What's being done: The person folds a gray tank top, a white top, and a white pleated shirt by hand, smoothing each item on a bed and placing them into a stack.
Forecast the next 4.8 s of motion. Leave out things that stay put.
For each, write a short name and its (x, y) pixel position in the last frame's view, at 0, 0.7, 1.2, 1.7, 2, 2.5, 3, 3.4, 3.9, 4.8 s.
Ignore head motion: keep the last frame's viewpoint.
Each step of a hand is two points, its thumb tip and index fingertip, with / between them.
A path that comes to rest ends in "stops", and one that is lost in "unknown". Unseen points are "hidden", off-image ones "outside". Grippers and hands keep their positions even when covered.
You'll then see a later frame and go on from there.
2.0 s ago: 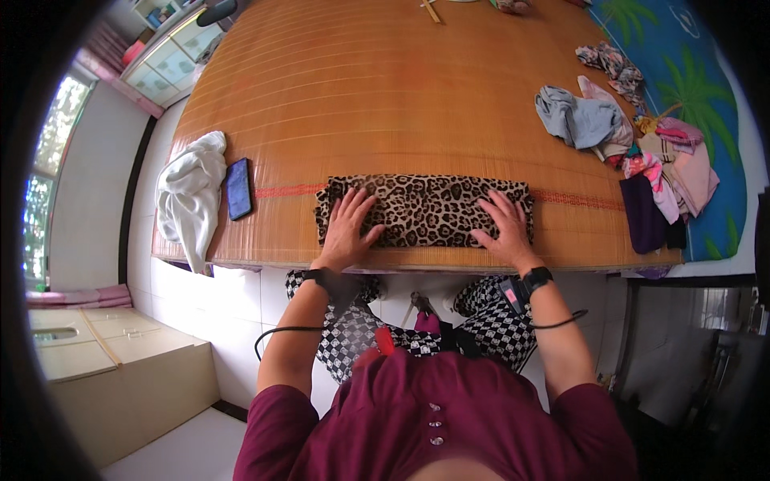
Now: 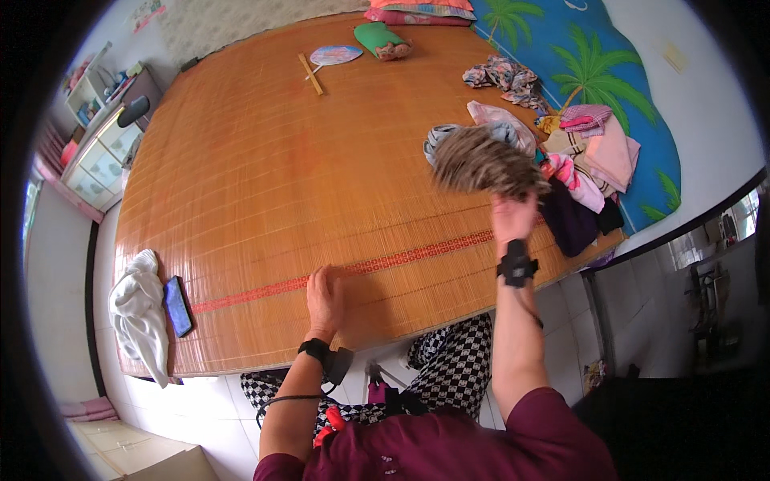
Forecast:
leopard-print garment: (484, 164) (542, 131) stops
gray tank top: (443, 139) (443, 139) (443, 139) (468, 126) (415, 184) (394, 252) (305, 308) (280, 337) (259, 382) (280, 370)
left hand: (336, 280)/(328, 267) (345, 291)/(340, 275) (344, 294)/(338, 275) (348, 292)/(342, 274) (349, 290)/(342, 272) (349, 289)/(350, 271) (254, 318)/(261, 301) (301, 323)/(299, 309) (344, 335)/(342, 316) (313, 345)/(315, 344)
right hand: (525, 190)/(505, 177) (491, 196)/(488, 197) (486, 189)/(481, 193) (473, 175)/(471, 180) (378, 286)/(386, 285) (424, 301)/(417, 307) (362, 340)/(354, 350) (365, 356)/(365, 326) (379, 320)/(369, 322) (373, 321)/(362, 325)

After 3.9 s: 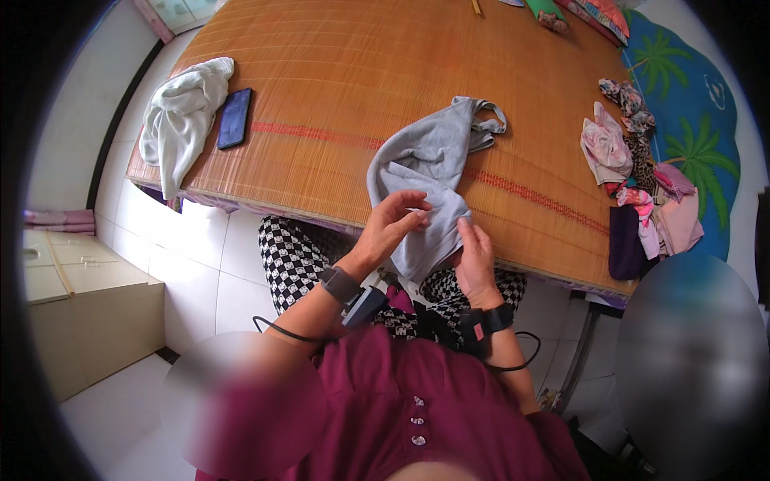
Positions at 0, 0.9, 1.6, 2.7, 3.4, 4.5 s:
gray tank top: (421, 180) (434, 188) (228, 24) outside (453, 167) (465, 134)
left hand: (424, 216)/(427, 198) (393, 208)/(391, 210) unknown
right hand: (462, 220)/(448, 218) (458, 218)/(443, 216) (676, 128)/(663, 107) (678, 78)/(679, 63) (521, 244)/(515, 240) (603, 156)/(599, 155)

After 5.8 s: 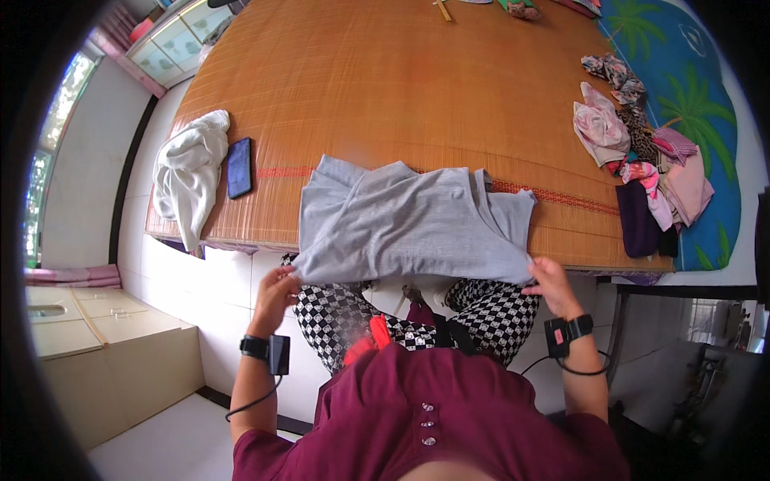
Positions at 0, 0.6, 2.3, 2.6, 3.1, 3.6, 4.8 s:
gray tank top: (411, 226) (426, 107) (448, 120) (413, 160) (424, 52) (407, 166) (437, 177)
left hand: (294, 274)/(294, 268) (238, 31)/(247, 27) (154, 137)/(141, 104) (216, 76)/(211, 67) (214, 102)/(213, 88) (296, 246)/(295, 236) (330, 177)/(315, 172)
right hand: (531, 263)/(526, 265) (602, 29)/(596, 26) (666, 153)/(672, 123) (595, 93)/(599, 78) (615, 88)/(618, 77) (541, 218)/(540, 207) (432, 217)/(426, 216)

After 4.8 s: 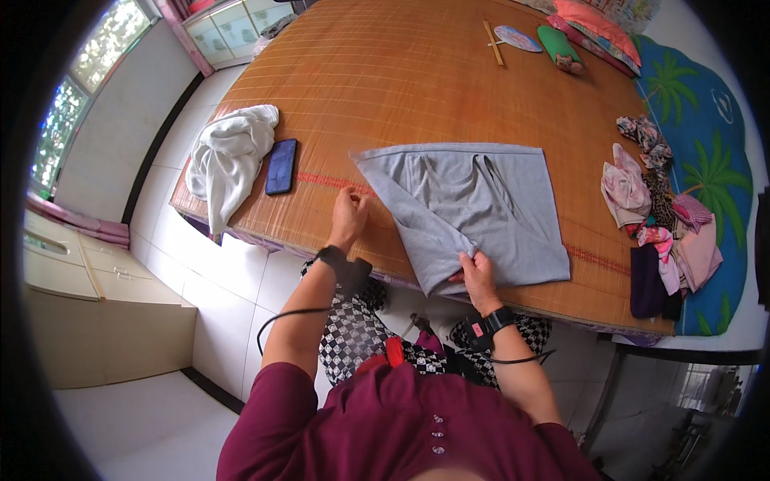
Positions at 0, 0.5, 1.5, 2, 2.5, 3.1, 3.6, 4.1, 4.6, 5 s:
gray tank top: (472, 216) (481, 218) (483, 228) (488, 233) (475, 240) (510, 98) (468, 163) (448, 199) stops
left hand: (371, 196)/(357, 187) (411, 190)/(404, 167) (390, 242)/(414, 223) (412, 243)/(426, 223) (364, 265)/(377, 255) (424, 39)/(431, 29) (390, 188)/(405, 178) (361, 259)/(374, 249) (356, 249)/(359, 241) (390, 204)/(381, 203)
right hand: (460, 253)/(454, 251) (465, 258)/(462, 259) (471, 319)/(460, 311) (502, 320)/(494, 316) (529, 321)/(522, 311) (647, 99)/(639, 83) (554, 248)/(551, 245) (511, 300)/(508, 295) (511, 302)/(512, 300) (505, 304)/(509, 301)

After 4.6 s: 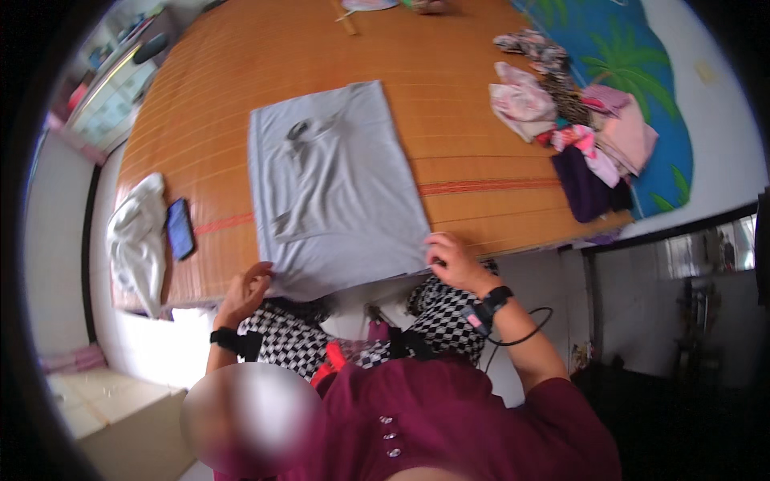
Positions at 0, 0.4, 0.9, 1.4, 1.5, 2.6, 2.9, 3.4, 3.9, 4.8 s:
left hand: (267, 276)/(269, 267) (282, 219)/(275, 221) (275, 235)/(265, 231) (278, 297)/(261, 292) (277, 295)/(260, 293) (250, 258)/(257, 252) (261, 229)/(266, 224) (289, 252)/(273, 229) (294, 260)/(291, 232) (267, 222)/(269, 218)
right hand: (436, 263)/(436, 260) (431, 266)/(433, 262) (433, 268)/(433, 260) (439, 258)/(442, 248) (438, 254)/(443, 247) (442, 206)/(436, 204) (432, 186)/(426, 190) (421, 223)/(424, 198) (419, 232)/(409, 212) (439, 185)/(434, 181)

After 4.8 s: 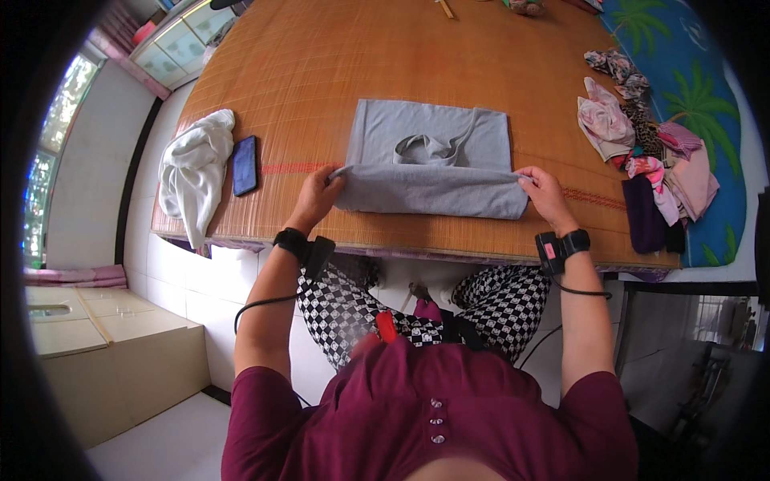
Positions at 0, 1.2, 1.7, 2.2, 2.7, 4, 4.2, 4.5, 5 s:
gray tank top: (431, 162) (429, 163) (429, 155) (428, 162) (435, 218) (434, 209) (434, 205) (432, 209) (433, 222)
left hand: (340, 177)/(342, 175) (398, 199)/(389, 167) (367, 212)/(372, 190) (361, 203)/(368, 193) (349, 241)/(352, 232) (432, 213)/(429, 182) (425, 209)/(422, 178) (387, 199)/(383, 185) (388, 211)/(382, 199)
right hand: (518, 179)/(513, 175) (463, 205)/(470, 177) (484, 213)/(481, 192) (498, 210)/(487, 201) (519, 248)/(509, 242) (455, 214)/(456, 186) (463, 205)/(464, 178) (481, 197)/(482, 177) (481, 208)/(487, 197)

